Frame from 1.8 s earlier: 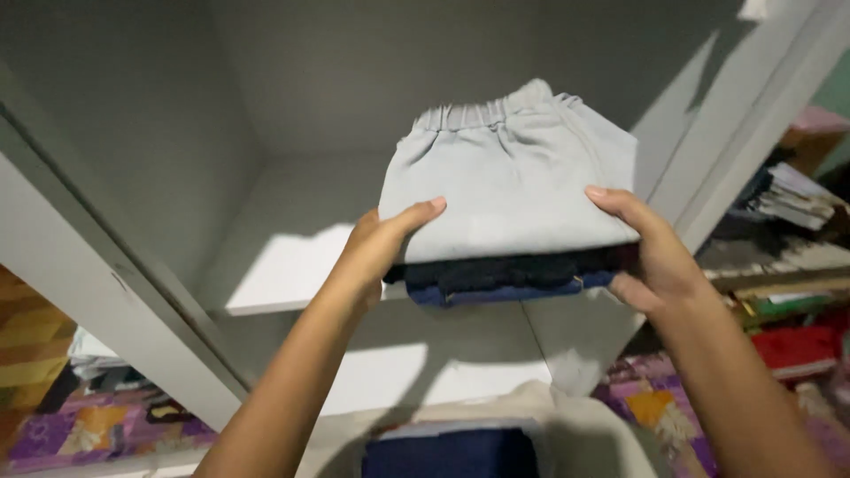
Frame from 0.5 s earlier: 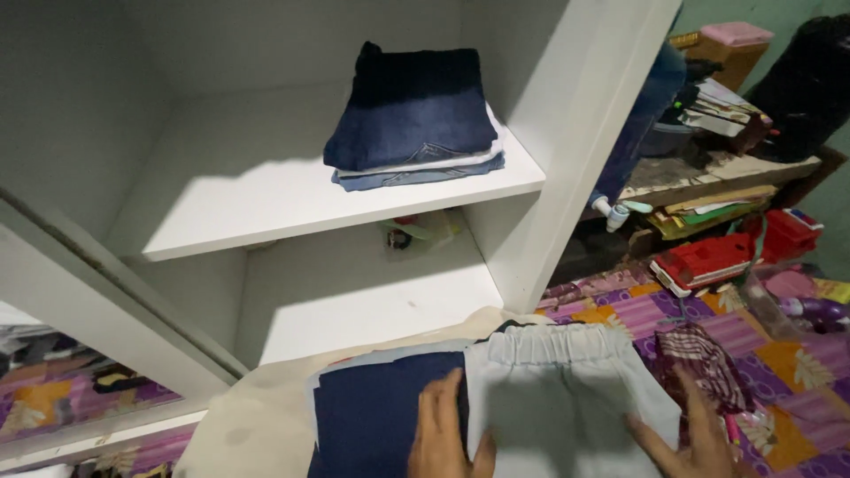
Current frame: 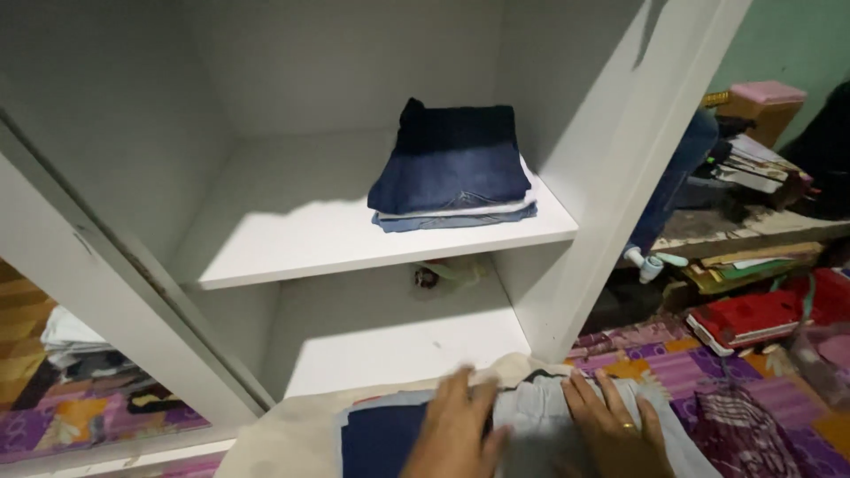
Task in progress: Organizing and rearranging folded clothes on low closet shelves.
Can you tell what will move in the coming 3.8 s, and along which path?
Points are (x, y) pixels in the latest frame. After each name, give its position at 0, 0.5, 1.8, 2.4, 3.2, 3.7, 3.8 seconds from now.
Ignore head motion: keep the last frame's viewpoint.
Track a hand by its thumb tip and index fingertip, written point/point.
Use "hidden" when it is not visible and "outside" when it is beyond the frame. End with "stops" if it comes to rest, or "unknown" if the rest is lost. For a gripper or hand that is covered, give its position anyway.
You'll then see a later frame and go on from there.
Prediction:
dark blue jeans with embroidered pocket: (452, 159) (452, 159) (510, 286) (515, 464) (522, 464) (468, 475) (460, 475)
left hand: (504, 435)/(496, 384) (466, 204)/(464, 168) (431, 366)/(465, 325) outside/(513, 461) outside/(452, 469) outside outside
right hand: (557, 452)/(571, 386) (489, 403)/(494, 352) (636, 231)/(582, 221) (606, 453)/(581, 442) (605, 442)/(575, 446) (614, 441)/(579, 438) (614, 448)/(584, 445)

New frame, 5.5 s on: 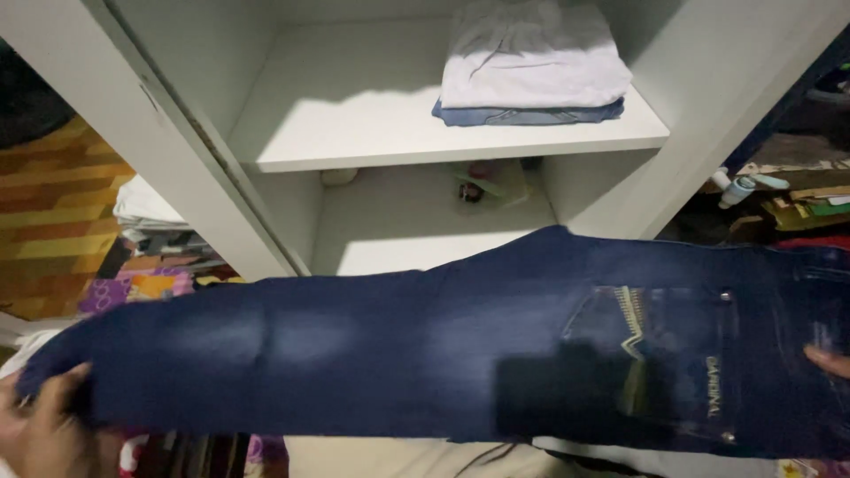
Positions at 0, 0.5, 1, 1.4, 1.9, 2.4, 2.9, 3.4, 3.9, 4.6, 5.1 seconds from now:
dark blue jeans with embroidered pocket: (465, 348) (508, 365) (496, 354) (504, 353) (502, 353) (494, 358) (506, 356) (502, 357) (496, 359) (495, 358) (479, 362)
left hand: (82, 380)/(62, 368) (196, 362)/(201, 372) (175, 361)/(174, 368) (175, 370)/(175, 378) (173, 373)/(174, 372) (167, 380)/(166, 379) (168, 384)/(171, 367) (174, 363)/(186, 372) (169, 357)/(163, 359) (161, 364)/(157, 364) (176, 371)/(183, 367)

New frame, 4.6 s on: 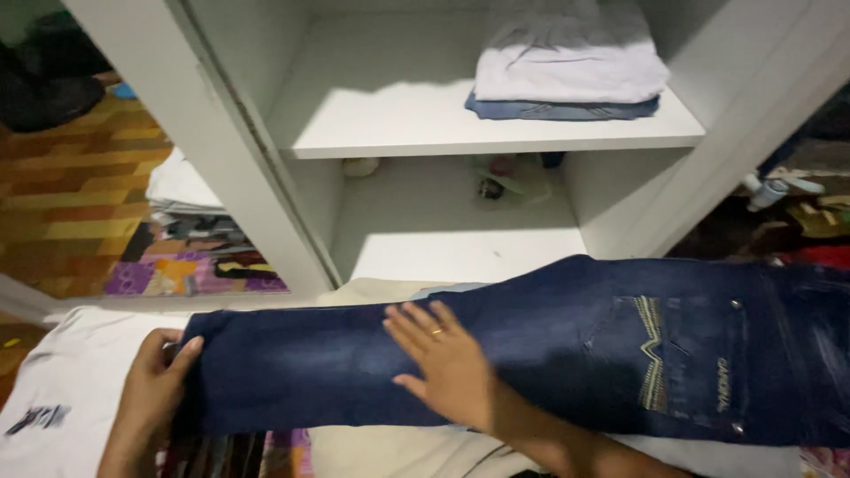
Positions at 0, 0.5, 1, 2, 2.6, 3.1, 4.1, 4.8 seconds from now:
left hand: (199, 342)/(194, 342) (209, 350)/(215, 346) (203, 352)/(206, 348) (212, 345)/(216, 340) (213, 349)/(216, 340) (211, 348)/(209, 349) (219, 343)/(221, 343) (223, 337)/(226, 338)
right hand: (397, 386)/(388, 323) (834, 322)/outside (836, 359)/outside outside (848, 337)/outside (845, 314)/(834, 284) (602, 418)/(583, 379) (579, 328)/(581, 292)

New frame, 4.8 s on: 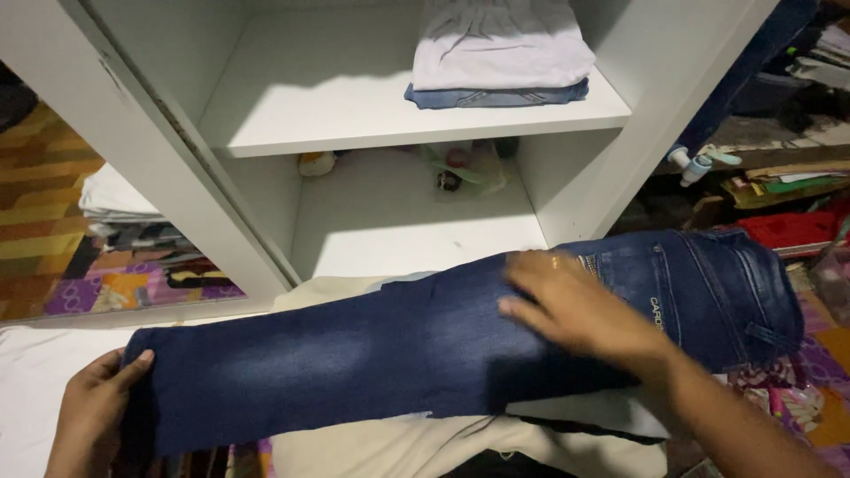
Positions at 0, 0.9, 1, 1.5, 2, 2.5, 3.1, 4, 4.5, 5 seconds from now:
dark blue jeans with embroidered pocket: (465, 339) (462, 341) (463, 339) (458, 337) (467, 343) (448, 345) (585, 329) stops
left hand: (148, 355)/(154, 356) (143, 362)/(156, 361) (142, 364)/(156, 363) (138, 361)/(137, 350) (117, 361)/(118, 371) (137, 276)/(158, 266) (691, 242)/(683, 226) (483, 264)/(466, 282) (483, 267)/(470, 282) (478, 258)/(470, 275)
right hand: (504, 310)/(507, 275) (508, 260)/(516, 245) (511, 257)/(515, 242) (502, 235)/(511, 212) (394, 384)/(395, 311) (431, 325)/(407, 288) (705, 276)/(690, 238) (760, 273)/(795, 270) (765, 250)/(794, 244) (723, 225)/(755, 225)

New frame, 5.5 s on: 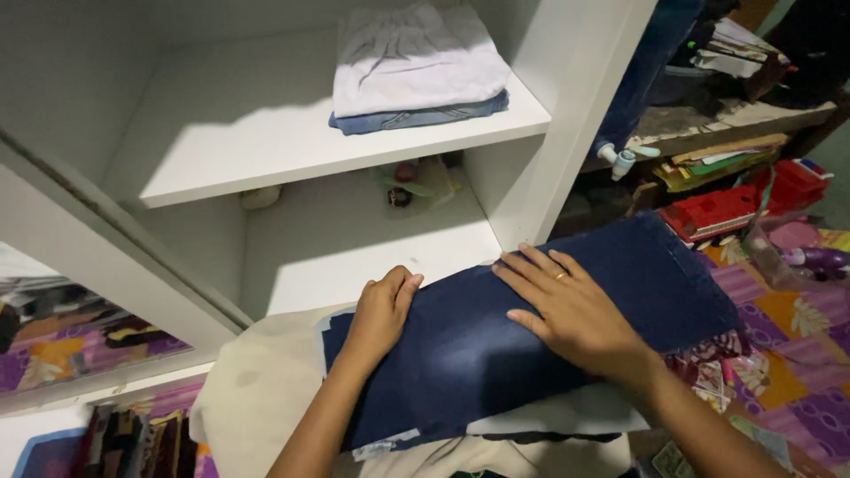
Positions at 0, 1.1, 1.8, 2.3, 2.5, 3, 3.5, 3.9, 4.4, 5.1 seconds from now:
dark blue jeans with embroidered pocket: (531, 325) (532, 325) (531, 330) (535, 328) (534, 329) (543, 328) (543, 328) (541, 334) (537, 338) (557, 329)
left hand: (420, 275)/(411, 289) (419, 277)/(413, 291) (419, 276)/(414, 288) (424, 279)/(414, 286) (426, 281)/(411, 292) (479, 356)/(453, 298) (418, 352)/(408, 312) (416, 358)/(386, 341) (413, 356)/(411, 333) (439, 373)/(420, 317)
right hand: (512, 312)/(504, 262) (433, 401)/(408, 377) (412, 450)/(442, 433) (427, 448)/(426, 435) (421, 457)/(427, 437) (488, 322)/(487, 271) (576, 274)/(607, 229) (582, 276)/(618, 229) (539, 320)/(558, 260) (515, 379)/(507, 342)

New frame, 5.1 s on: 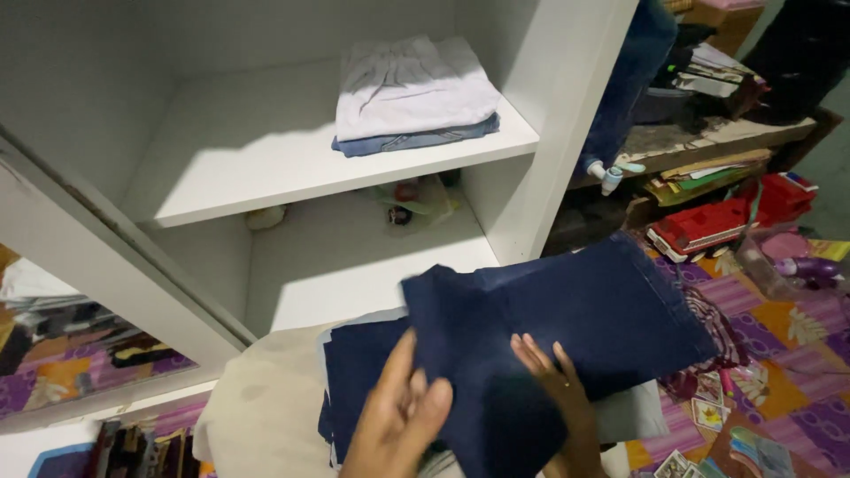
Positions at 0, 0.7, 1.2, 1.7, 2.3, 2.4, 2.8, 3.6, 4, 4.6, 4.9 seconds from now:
dark blue jeans with embroidered pocket: (551, 343) (530, 368) (573, 345) (583, 329) (586, 334) (585, 336) (587, 337) (378, 268) (251, 131) (251, 149) (249, 155)
left hand: (438, 387)/(419, 333) (398, 374)/(460, 371) (495, 296)/(494, 305) (523, 276)/(493, 304) (529, 281)/(494, 287) (527, 281)/(488, 283) (527, 283)/(499, 293) (294, 261)/(316, 273) (191, 139)/(202, 164) (187, 135)/(171, 157) (232, 101)/(223, 105)
right hand: (515, 395)/(505, 358) (532, 413)/(500, 399) (602, 442)/(580, 432) (620, 368)/(615, 353) (616, 386)/(647, 382) (620, 389)/(646, 387) (641, 374)/(633, 393) (437, 232)/(419, 241) (296, 97)/(286, 116) (291, 108)/(322, 99) (246, 111)/(258, 97)

